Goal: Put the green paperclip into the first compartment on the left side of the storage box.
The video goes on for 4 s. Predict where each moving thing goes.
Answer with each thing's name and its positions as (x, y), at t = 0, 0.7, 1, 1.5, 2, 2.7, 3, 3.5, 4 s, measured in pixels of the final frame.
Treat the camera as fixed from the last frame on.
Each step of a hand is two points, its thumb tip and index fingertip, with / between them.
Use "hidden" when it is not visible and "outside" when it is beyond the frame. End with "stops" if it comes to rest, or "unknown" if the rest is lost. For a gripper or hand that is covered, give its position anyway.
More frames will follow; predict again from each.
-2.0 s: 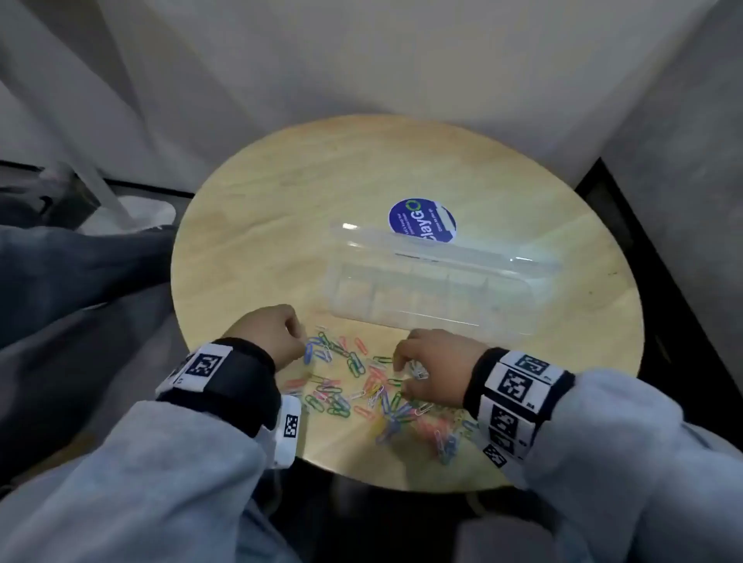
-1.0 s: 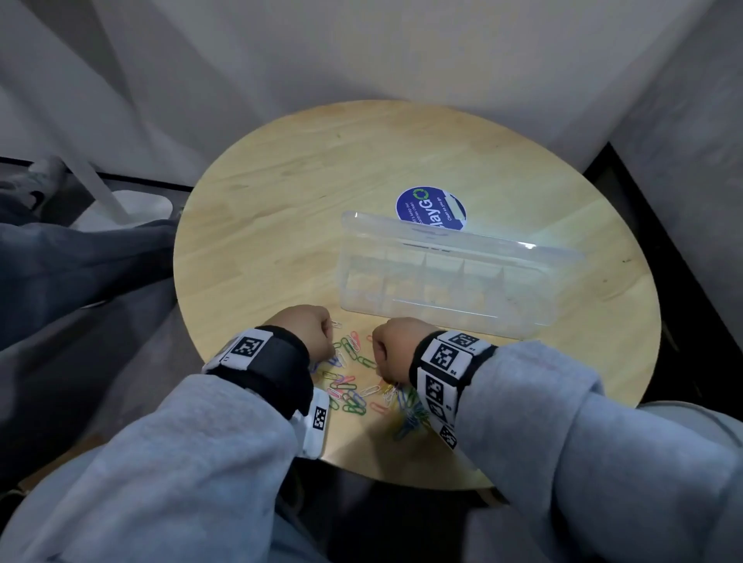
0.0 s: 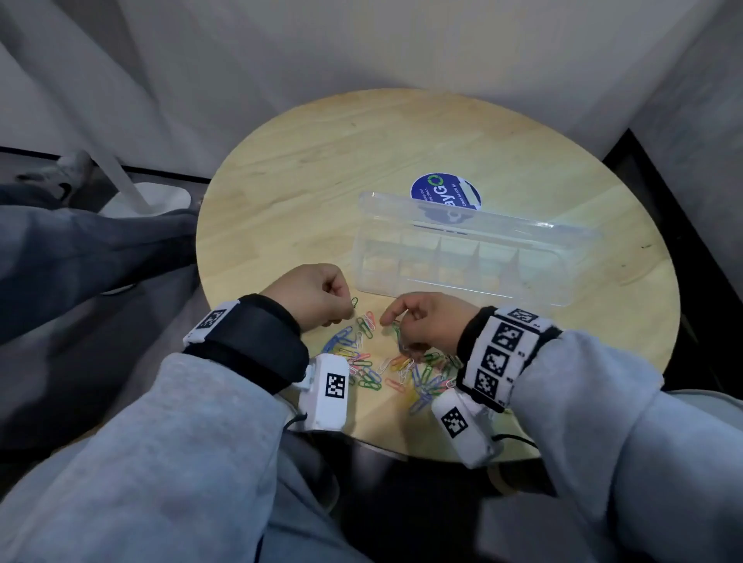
green paperclips: (398, 333) (389, 342) (386, 346) (380, 352) (405, 348) (443, 341) (440, 338) (435, 333) (429, 328)
left hand: (348, 312)/(346, 305) (317, 315)/(327, 328) (343, 366)/(348, 361) (340, 364)/(353, 365) (349, 357)/(356, 361) (349, 359)/(354, 356) (349, 355)/(357, 356) (367, 355)/(361, 358) (342, 293)/(364, 284)
right hand: (407, 337)/(386, 329) (368, 397)/(372, 364) (371, 369)/(374, 355) (378, 359)/(378, 343) (390, 341)/(401, 341) (429, 337)/(422, 323) (399, 350)/(396, 345) (395, 343)/(389, 344) (430, 324)/(435, 320)

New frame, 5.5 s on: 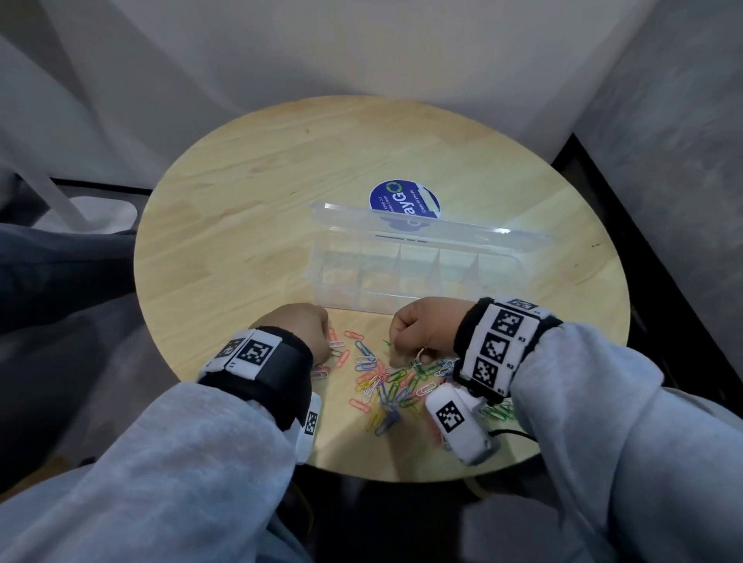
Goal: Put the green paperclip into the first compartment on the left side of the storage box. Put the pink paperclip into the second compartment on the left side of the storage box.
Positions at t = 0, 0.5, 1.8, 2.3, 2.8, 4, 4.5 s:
green paperclips: hidden (347, 320) (339, 274) stops
left hand: (317, 347)/(323, 342) (339, 335)/(330, 328) (302, 259)/(319, 237) (295, 340)/(308, 335) (279, 366)/(280, 358) (296, 369)/(299, 368) (312, 334)/(314, 337)
right hand: (394, 352)/(398, 346) (397, 330)/(385, 313) (396, 316)/(364, 313) (356, 344)/(350, 333) (360, 341)/(360, 334) (373, 343)/(359, 340) (352, 364)/(350, 363)

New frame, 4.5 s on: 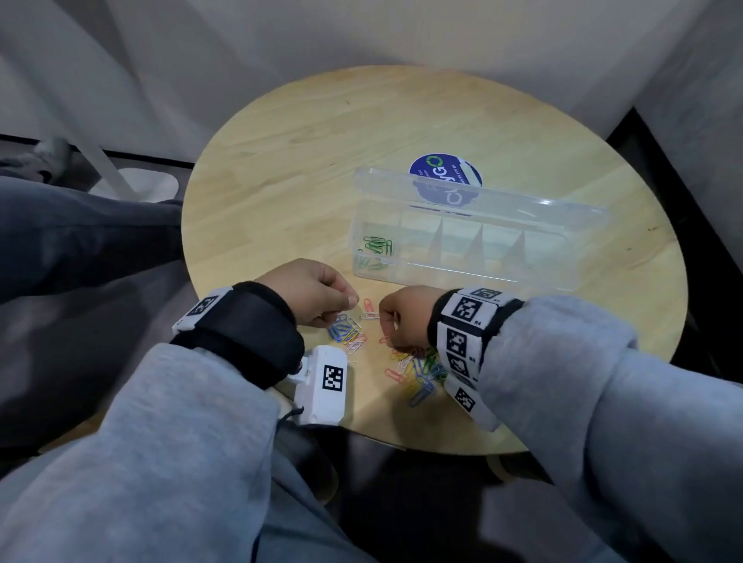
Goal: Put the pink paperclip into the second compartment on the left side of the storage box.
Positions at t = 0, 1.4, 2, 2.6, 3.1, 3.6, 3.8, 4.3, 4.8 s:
pink paperclips: hidden hidden (423, 332) (429, 317) (468, 317) (482, 323) (495, 332) hidden hidden
left hand: (351, 302)/(353, 304) (361, 341)/(365, 339) (380, 320)/(376, 313) (372, 282)/(368, 287) (369, 301)/(380, 302) (370, 309)/(374, 307) (377, 311)/(375, 311) (411, 291)/(410, 291) (401, 325)/(418, 330)
right hand: (388, 335)/(387, 334) (401, 353)/(407, 346) (423, 328)/(415, 330) (435, 308)/(422, 312) (455, 299)/(450, 306) (483, 322)/(459, 317) (492, 325)/(471, 320) (476, 341)/(485, 337) (492, 388)/(453, 378)

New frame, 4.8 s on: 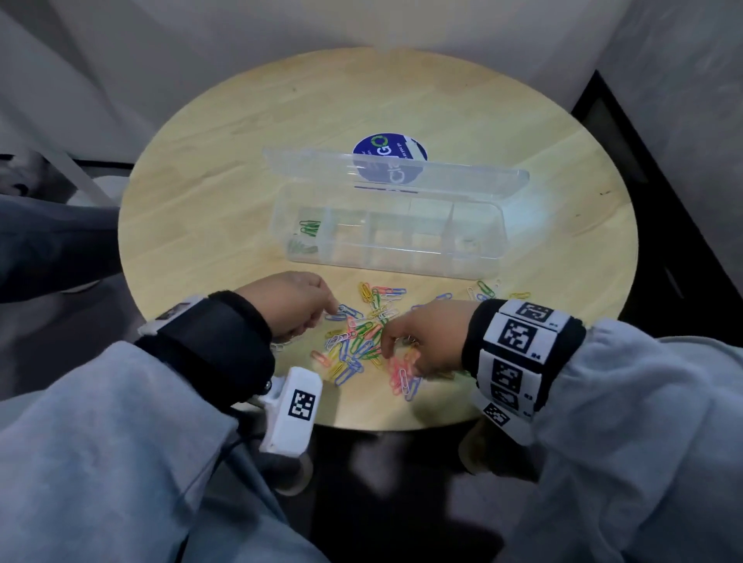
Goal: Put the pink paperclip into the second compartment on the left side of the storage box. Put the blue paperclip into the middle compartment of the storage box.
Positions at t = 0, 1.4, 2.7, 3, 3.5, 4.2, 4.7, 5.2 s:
pink paperclips: hidden hidden (466, 287) (450, 279) (372, 212) (349, 232) stops
pink paperclips: hidden (325, 324) hidden hidden (331, 223) hidden hidden hidden
left hand: (320, 305)/(333, 308) (340, 318)/(363, 322) (395, 356)/(388, 357) (385, 345)/(377, 348) (333, 231)/(318, 233) (352, 202)/(358, 188) (309, 311)/(326, 302) (343, 314)/(346, 306)
right hand: (417, 363)/(380, 356) (398, 356)/(392, 353) (456, 269)/(455, 278) (461, 284)/(440, 275) (389, 227)/(352, 198) (408, 260)/(390, 254) (429, 299)/(413, 287) (441, 305)/(427, 301)

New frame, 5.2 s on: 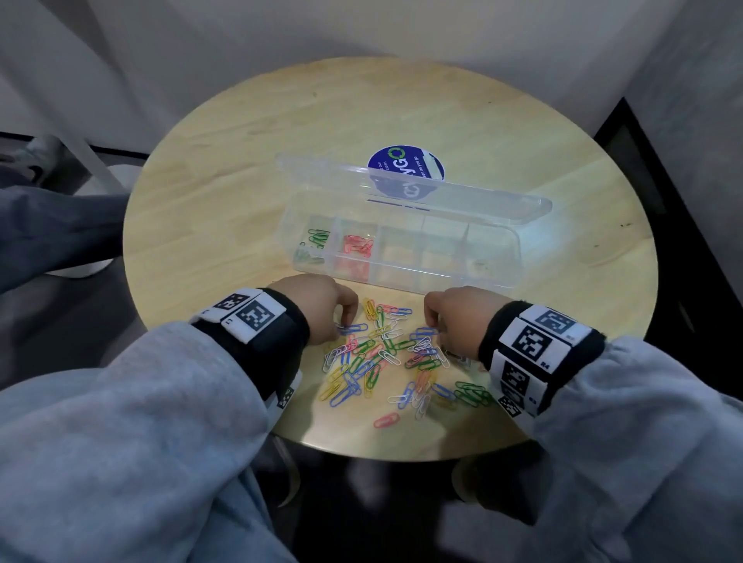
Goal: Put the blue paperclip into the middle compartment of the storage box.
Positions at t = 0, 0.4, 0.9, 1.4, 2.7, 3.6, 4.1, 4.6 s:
blue paperclips: hidden hidden hidden (420, 342) (467, 320) (497, 331) hidden hidden
blue paperclips: (353, 329) (356, 328) (357, 331) (358, 289) hidden hidden hidden hidden
left hand: (344, 331)/(348, 323) (356, 329)/(359, 315) (354, 328)/(353, 323) (345, 301)/(347, 290) (346, 387)/(360, 363) (365, 373)/(365, 364) (363, 376)/(354, 375) (358, 346)/(371, 337)
right hand: (447, 330)/(432, 323) (455, 332)/(450, 330) (432, 333)/(438, 338) (435, 331)/(430, 335) (467, 325)/(456, 308) (481, 358)/(479, 350) unknown

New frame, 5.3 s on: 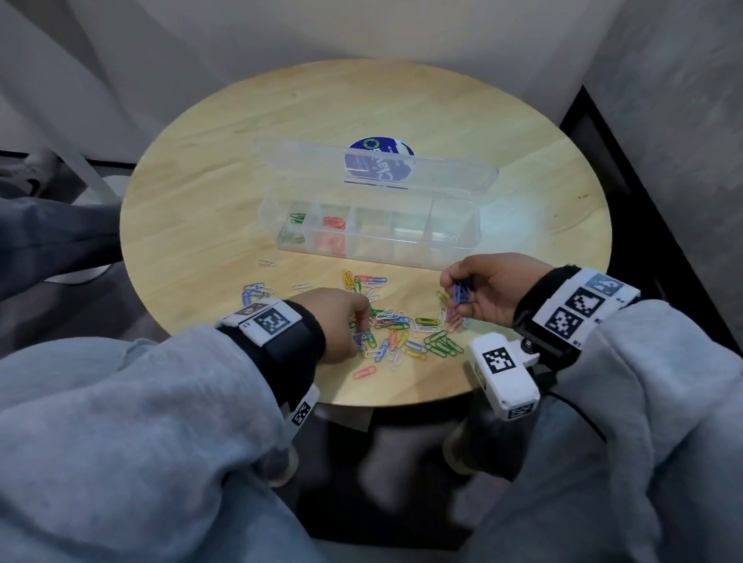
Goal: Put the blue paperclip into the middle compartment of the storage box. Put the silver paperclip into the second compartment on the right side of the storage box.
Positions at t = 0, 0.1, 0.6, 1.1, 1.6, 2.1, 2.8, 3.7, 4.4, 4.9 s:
blue paperclips: (461, 293) (457, 295) (440, 298) (425, 301) (448, 281) (393, 209) (374, 227) stops
blue paperclips: hidden hidden hidden (334, 301) (337, 284) (329, 241) hidden hidden hidden hidden
silver paperclip: hidden hidden hidden hidden hidden hidden hidden hidden (379, 291) (370, 272)
left hand: (352, 340)/(366, 329) (354, 342)/(363, 334) (355, 339)/(358, 337) (350, 297)/(338, 281) (345, 268)/(372, 260) (315, 213)/(345, 213) (354, 184)/(372, 174) (391, 313)/(388, 298) (388, 305)/(378, 302) (370, 262)/(383, 268)
right hand: (448, 273)/(443, 283) (431, 273)/(441, 286) (421, 337)/(417, 335) (424, 309)/(435, 303) (438, 271)/(421, 266) (403, 214)/(390, 196) (472, 237)/(446, 231) (446, 324)/(430, 308) (456, 309)/(457, 302) (437, 284)/(433, 290)

